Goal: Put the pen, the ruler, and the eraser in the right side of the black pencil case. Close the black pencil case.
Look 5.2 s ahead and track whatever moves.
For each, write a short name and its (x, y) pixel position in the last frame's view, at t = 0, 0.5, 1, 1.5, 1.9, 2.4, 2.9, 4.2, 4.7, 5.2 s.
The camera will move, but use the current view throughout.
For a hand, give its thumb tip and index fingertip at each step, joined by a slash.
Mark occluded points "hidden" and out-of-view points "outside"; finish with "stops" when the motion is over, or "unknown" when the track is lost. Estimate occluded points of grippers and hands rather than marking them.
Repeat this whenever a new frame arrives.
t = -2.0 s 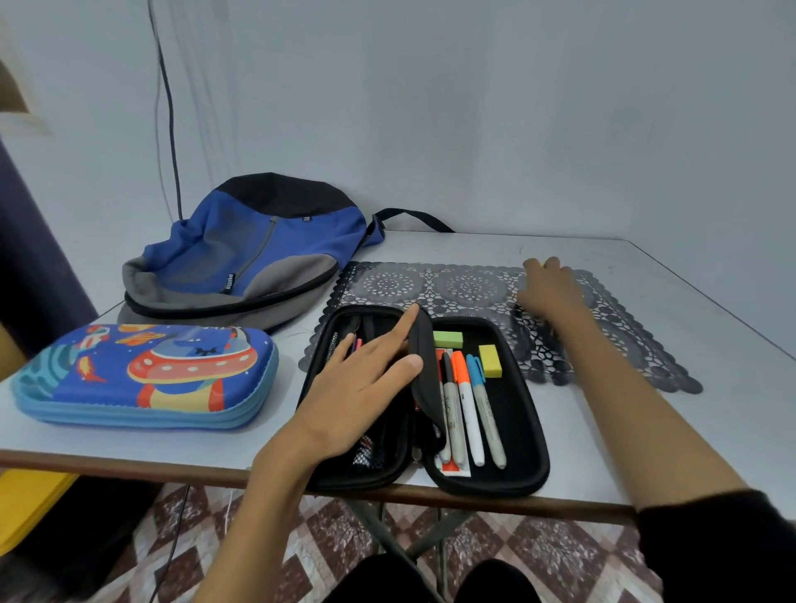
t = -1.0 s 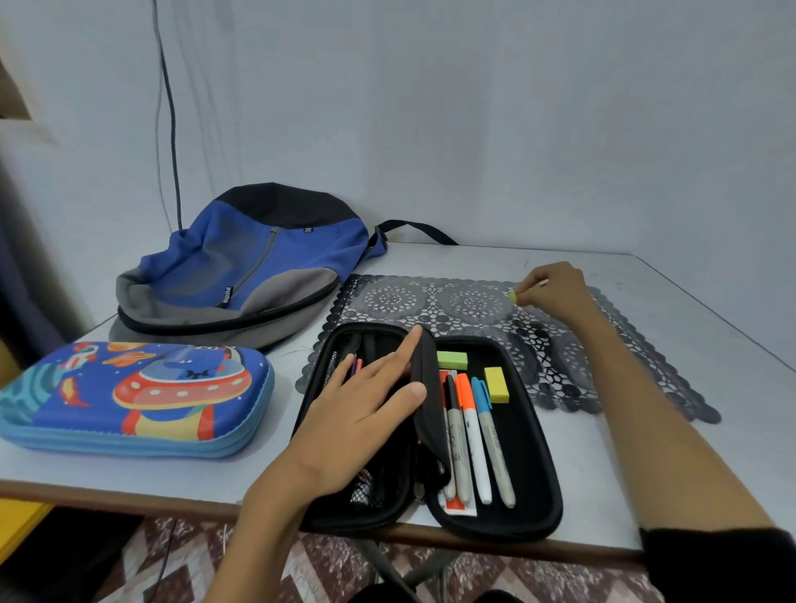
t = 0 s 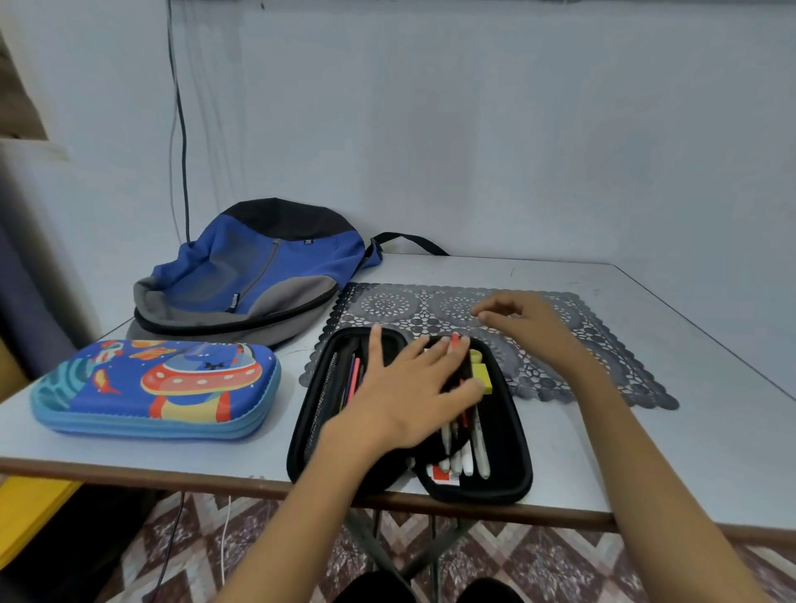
black pencil case with dinosaur lid: (413, 416) (415, 418) (411, 413) (436, 410) (436, 409) (441, 388) (432, 382) (433, 371) (435, 386) (431, 398)
left hand: (477, 377)/(468, 330) (409, 344)/(391, 307) (324, 381)/(348, 342) (361, 347)/(383, 322) (345, 376)/(303, 342) (342, 322)/(325, 306) (372, 333)/(348, 309) (381, 312)/(364, 280) (361, 378)/(380, 337) (369, 387)/(385, 379)
right hand: (480, 315)/(471, 314) (471, 337)/(458, 337) (462, 329)/(479, 354) (487, 332)/(513, 359) (468, 331)/(502, 352) (490, 344)/(497, 355) (486, 325)/(493, 329) (460, 324)/(485, 276) (483, 383)/(479, 341) (471, 401)/(465, 375)

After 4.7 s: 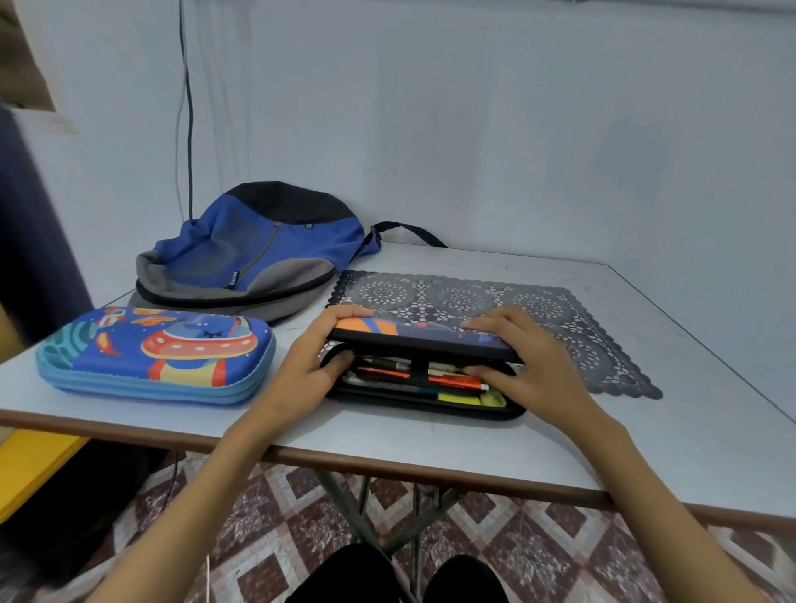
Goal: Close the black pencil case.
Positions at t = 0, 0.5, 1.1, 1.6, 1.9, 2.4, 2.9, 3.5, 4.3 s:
left hand: (352, 354)/(372, 316) (360, 363)/(375, 357) (347, 329)/(367, 337) (317, 339)/(358, 343) (325, 338)/(358, 343) (319, 327)/(345, 327) (298, 365)/(313, 365) (318, 429)/(324, 421) (403, 435)/(413, 428)
right hand: (467, 365)/(466, 325) (454, 379)/(452, 356) (397, 392)/(389, 336) (396, 391)/(389, 335) (395, 389)/(390, 335) (394, 391)/(389, 337) (393, 389)/(390, 337) (392, 388)/(387, 334) (433, 428)/(416, 411)

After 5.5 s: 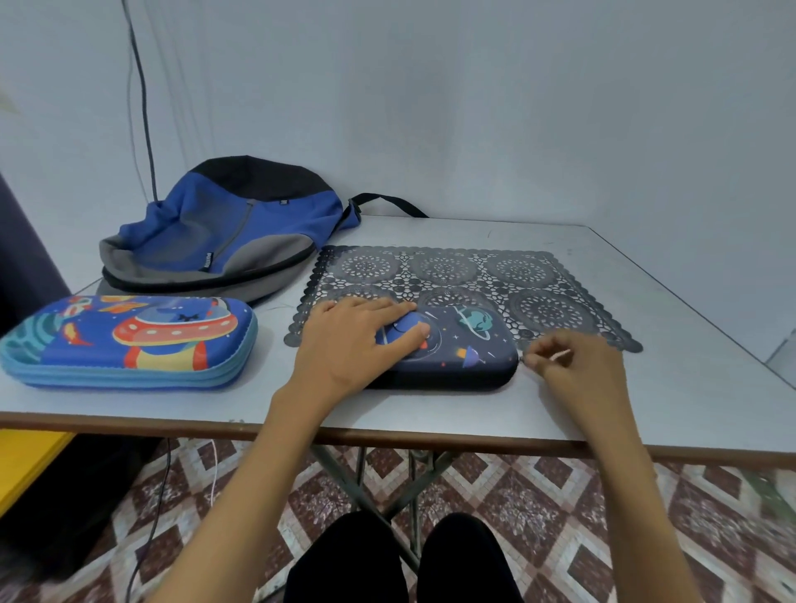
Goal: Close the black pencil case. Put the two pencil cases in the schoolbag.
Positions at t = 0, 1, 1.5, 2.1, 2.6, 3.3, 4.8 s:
black pencil case with dinosaur lid: (417, 344) (410, 346) (412, 343) (421, 348) (437, 346) (662, 350) (682, 355)
left hand: (424, 324)/(412, 308) (403, 260)/(413, 300) (346, 246)/(390, 305) (383, 306)/(415, 328) (403, 306)/(435, 312) (672, 289)/(602, 294) (331, 257)/(351, 254)
right hand: (524, 356)/(522, 356) (503, 347)/(542, 309) (454, 359)/(493, 335) (446, 299)/(439, 305) (463, 297)/(445, 300) (693, 301)/(669, 316) (472, 262)/(475, 233)

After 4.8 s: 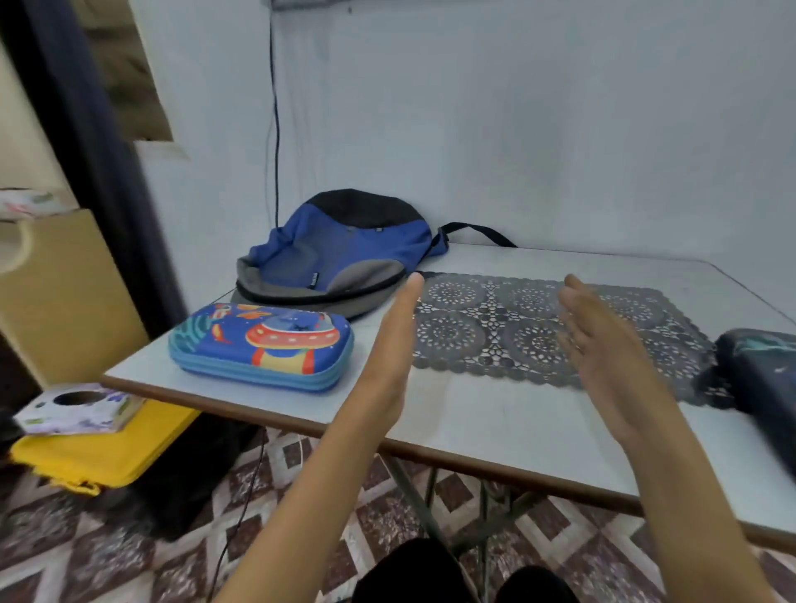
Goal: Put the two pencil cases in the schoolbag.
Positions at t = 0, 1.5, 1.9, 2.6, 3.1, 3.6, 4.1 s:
blue space-themed pencil case: (261, 344) (358, 345) (515, 349) (552, 353) (560, 385) (605, 387) (697, 395)
left hand: (419, 283)/(437, 280) (280, 301)/(300, 310) (430, 307)/(438, 312) (456, 274)/(475, 299) (479, 302)/(502, 331) (559, 320)/(596, 345) (650, 322)/(615, 336)
right hand: (560, 295)/(563, 265) (419, 341)/(425, 330) (594, 329)/(585, 336) (600, 403)/(658, 376) (614, 354)/(604, 347) (630, 357)/(607, 346) (719, 351)/(686, 353)

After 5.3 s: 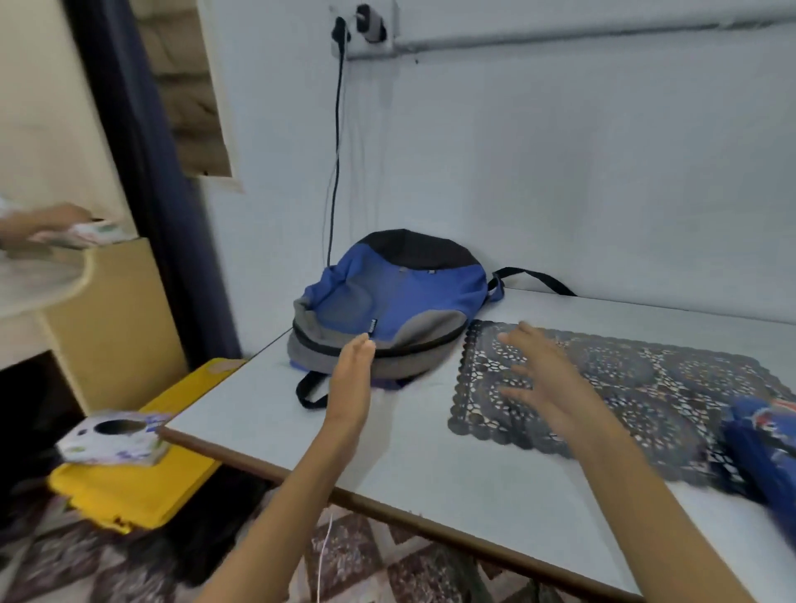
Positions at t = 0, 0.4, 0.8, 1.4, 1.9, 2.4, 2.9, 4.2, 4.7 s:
blue, gray and black schoolbag: (389, 307) (384, 309) (406, 318) (555, 356) (561, 366) (558, 370) (565, 372) stops
left hand: (368, 342)/(375, 334) (299, 320)/(274, 325) (340, 334)/(338, 330) (489, 377)/(473, 365) (471, 371)/(470, 380) (442, 368)/(444, 357) (448, 357)/(445, 356) (470, 417)/(475, 403) (476, 416)/(456, 403)
right hand: (495, 337)/(517, 318) (432, 316)/(454, 323) (466, 324)/(463, 318) (660, 362)/(651, 352) (584, 350)/(611, 301) (483, 425)/(479, 374) (450, 341)/(487, 373) (459, 346)/(467, 346) (487, 426)/(491, 418)

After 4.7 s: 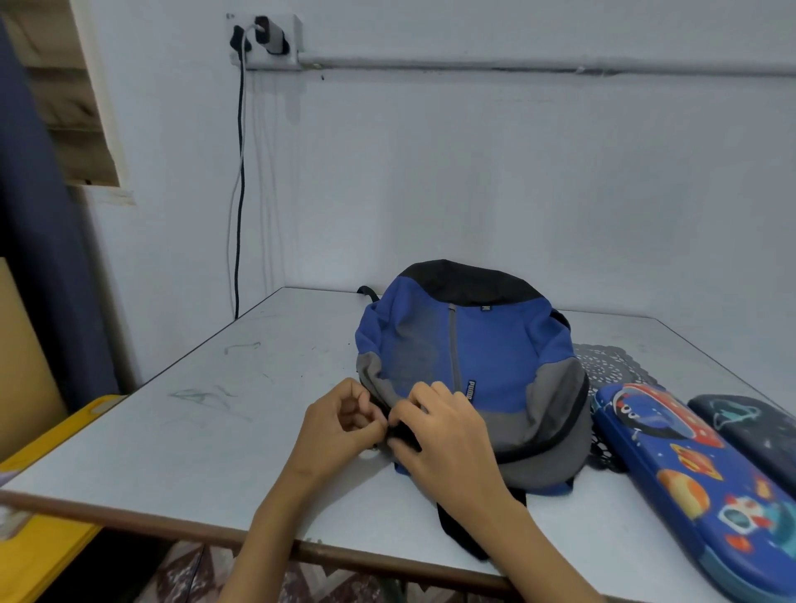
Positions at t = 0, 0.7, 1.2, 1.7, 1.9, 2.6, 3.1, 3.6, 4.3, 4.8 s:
blue, gray and black schoolbag: (470, 375) (472, 375) (472, 376) (474, 375) (474, 376) (469, 384) (470, 393) (469, 391) (461, 396) (459, 389)
left hand: (384, 429)/(366, 418) (378, 425)/(392, 416) (383, 428)/(392, 418) (510, 465)/(496, 455) (507, 469)/(495, 468) (516, 489)/(503, 487) (372, 427)/(392, 399) (385, 308)/(376, 314) (441, 376)/(450, 340) (437, 373)/(446, 350)
right hand: (397, 438)/(399, 430) (406, 439)/(414, 443) (532, 485)/(555, 486) (544, 478)/(559, 486) (581, 452)/(589, 459) (591, 363)/(598, 361) (562, 434)/(541, 404) (546, 314)/(557, 323) (547, 352)/(552, 346) (641, 458)/(646, 415)

